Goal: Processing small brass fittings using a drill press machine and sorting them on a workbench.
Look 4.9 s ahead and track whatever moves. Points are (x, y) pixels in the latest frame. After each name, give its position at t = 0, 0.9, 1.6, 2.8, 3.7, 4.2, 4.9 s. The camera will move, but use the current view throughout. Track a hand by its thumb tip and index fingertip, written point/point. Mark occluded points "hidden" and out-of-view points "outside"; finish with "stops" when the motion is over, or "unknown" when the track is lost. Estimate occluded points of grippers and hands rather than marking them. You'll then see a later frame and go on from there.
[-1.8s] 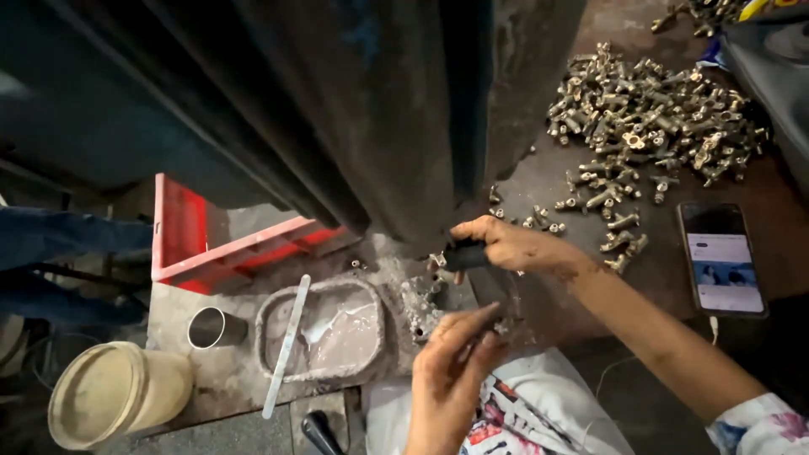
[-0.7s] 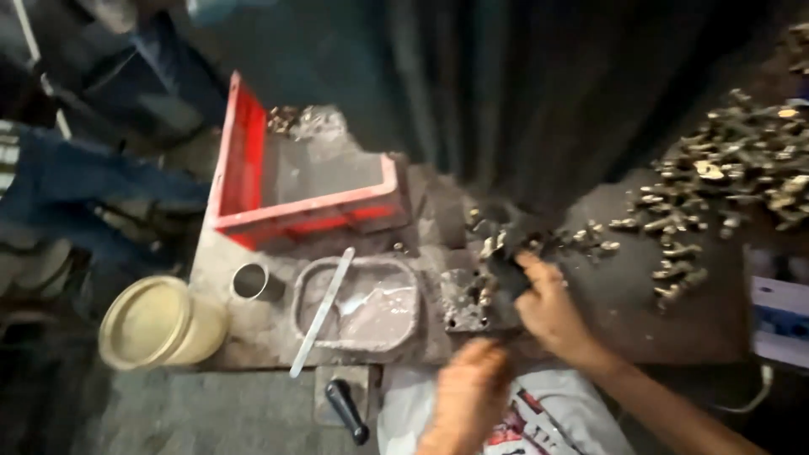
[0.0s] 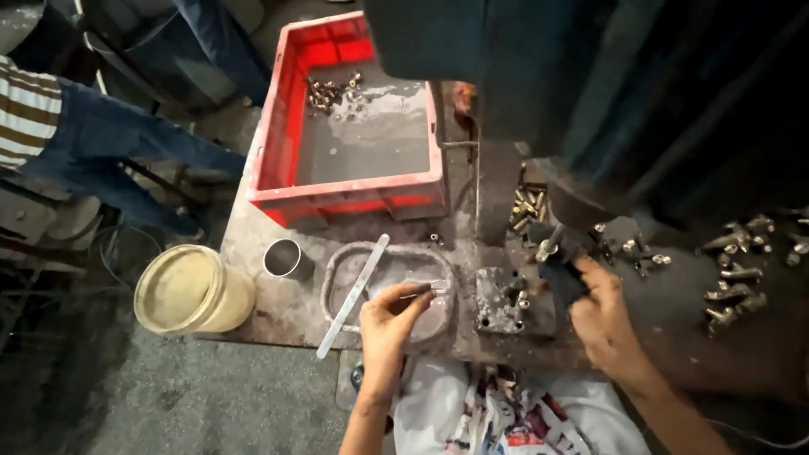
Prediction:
brass tee fitting: (430, 292) (497, 320) (500, 329) hidden (545, 253) (516, 259) (538, 246)
left hand: (426, 299)/(426, 290) (510, 317)/(501, 301) (505, 341)/(497, 319) (521, 368)/(525, 352) (526, 262)/(518, 238) (654, 252)/(651, 228) (582, 355)/(584, 338)
right hand: (569, 297)/(541, 265) (572, 292)/(544, 268) (571, 288)/(545, 264) (596, 365)/(559, 340) (573, 281)/(563, 271) (560, 292)/(537, 270) (564, 276)/(539, 255)

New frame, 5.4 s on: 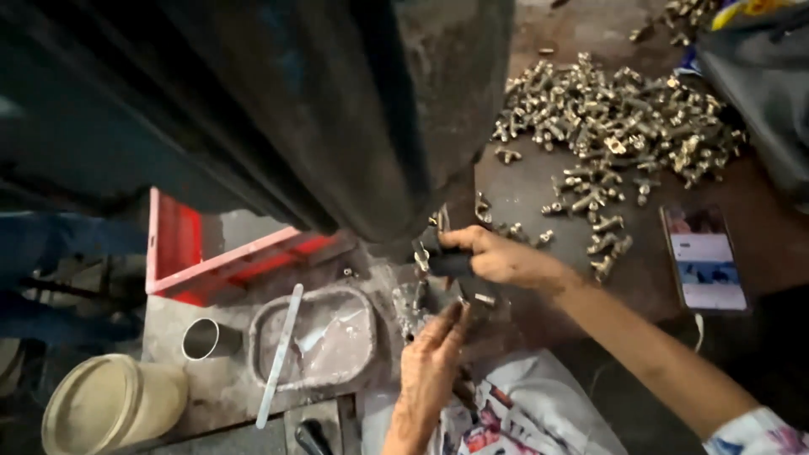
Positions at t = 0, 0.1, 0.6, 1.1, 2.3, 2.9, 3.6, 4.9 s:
brass tee fitting: (460, 307) (443, 302) hidden hidden (337, 319) (413, 327) (399, 290) (401, 290)
left hand: (453, 339)/(467, 302) (446, 327)/(460, 291) (491, 282)/(489, 279) (491, 384)/(500, 354) (334, 326)/(333, 315) (416, 341)/(411, 329) (406, 294)/(400, 283) (397, 307)/(399, 279)
right hand: (449, 262)/(424, 253) (446, 261)/(420, 251) (456, 263)/(431, 239) (456, 275)/(431, 261) (438, 275)/(417, 264) (446, 274)/(424, 264) (443, 274)/(420, 266) (481, 300)/(456, 276)

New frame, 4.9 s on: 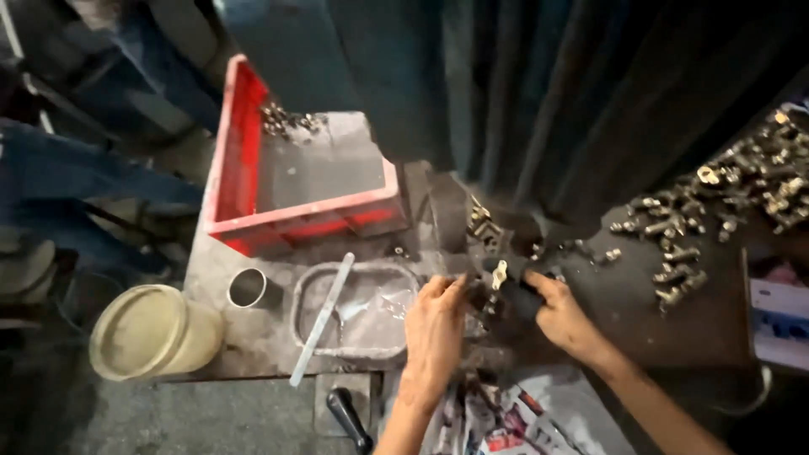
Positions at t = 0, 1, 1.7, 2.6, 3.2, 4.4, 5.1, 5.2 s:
brass tee fitting: (465, 286) (500, 247) (479, 256) (485, 247) (492, 247) (485, 251) (488, 243) (490, 240)
small handful of brass fittings: (664, 227) (664, 227) (664, 227) (664, 227) (676, 213) (583, 235) stops
left hand: (458, 302)/(465, 274) (492, 263)/(486, 237) (628, 232)/(640, 206) (489, 322)/(497, 272) (708, 236)/(725, 213) (697, 194)/(714, 176) (681, 183)/(683, 175) (692, 219)/(696, 204)
right hand: (535, 309)/(512, 280) (517, 293)/(513, 270) (521, 292)/(507, 257) (503, 264)/(479, 248) (531, 280)/(511, 255) (523, 277)/(502, 244) (527, 277)/(510, 240) (523, 276)/(509, 238)

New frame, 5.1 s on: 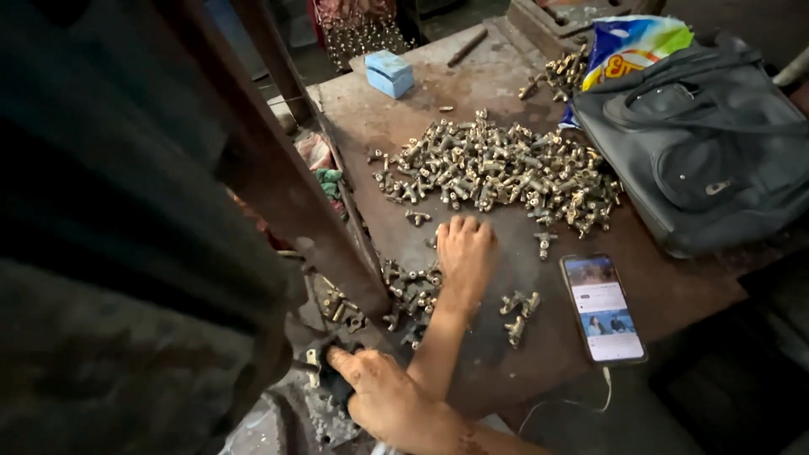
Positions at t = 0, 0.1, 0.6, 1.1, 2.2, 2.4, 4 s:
brass tee fitting: (312, 368) (313, 364) (339, 331) (320, 376) (313, 379) (321, 377) hidden
brass tee fitting: hidden hidden outside outside outside (302, 442) (321, 370)
left hand: (487, 237)/(486, 229) (494, 277)/(491, 263) outside outside outside (313, 447)/(289, 427) (272, 454)/(243, 433)
right hand: (364, 388)/(335, 355) (359, 389)/(334, 353) (369, 370)/(352, 353) (342, 409)/(322, 396) (356, 412)/(332, 387) (362, 411)/(325, 397) (388, 381)/(378, 347)

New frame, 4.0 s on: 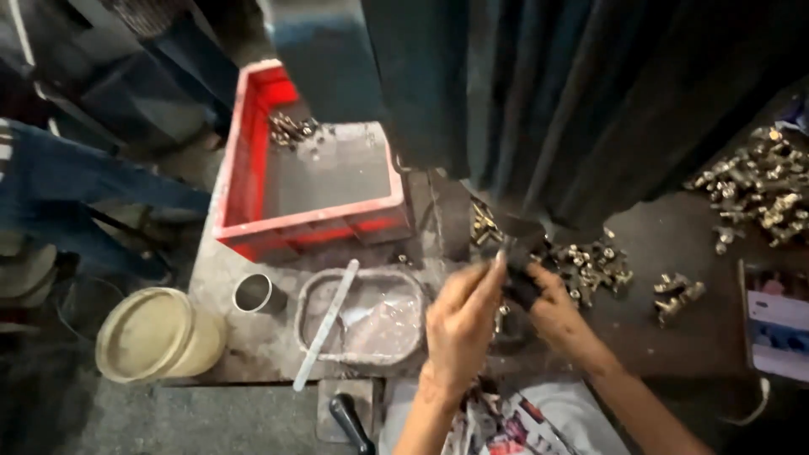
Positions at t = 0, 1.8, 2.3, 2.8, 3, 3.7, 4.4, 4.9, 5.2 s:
large handful of brass fittings: hidden hidden hidden hidden hidden (737, 174) (737, 174) (786, 181) (778, 188)
left hand: (495, 289)/(499, 258) (513, 376)/(508, 344) (510, 328)/(499, 291) (573, 362)/(579, 325) (581, 363)/(594, 330) (566, 372)/(574, 351) (580, 354)/(593, 334) outside outside

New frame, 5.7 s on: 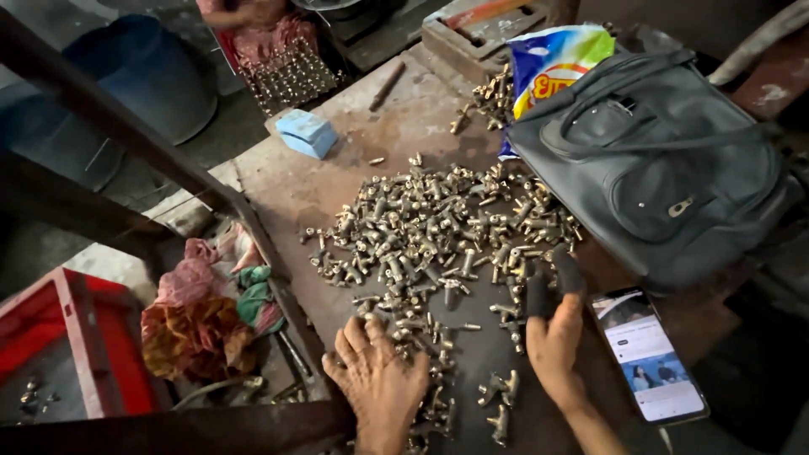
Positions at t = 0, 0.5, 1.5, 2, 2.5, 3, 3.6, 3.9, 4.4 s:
large handful of brass fittings: (404, 348) (396, 330) stops
bunch of brass fittings and pins: (525, 215) (510, 214) (511, 217) (518, 221) (557, 185) (514, 250) (554, 240) (474, 270) (493, 312)
left hand: (425, 345)/(376, 307) (521, 243)/(517, 209) (500, 241)/(502, 236) (525, 239)/(524, 224) (546, 185)/(572, 175) (508, 238)/(531, 227) (554, 237)/(575, 234) (469, 243)/(484, 230) (502, 304)/(488, 301)
right hand: (539, 310)/(559, 279) (540, 309)/(571, 285) (542, 308)/(571, 286) (547, 310)/(575, 287) (553, 302)/(586, 292) (555, 307)/(589, 294) (555, 305)/(591, 293) (553, 302)/(585, 286) (533, 307)/(564, 281)

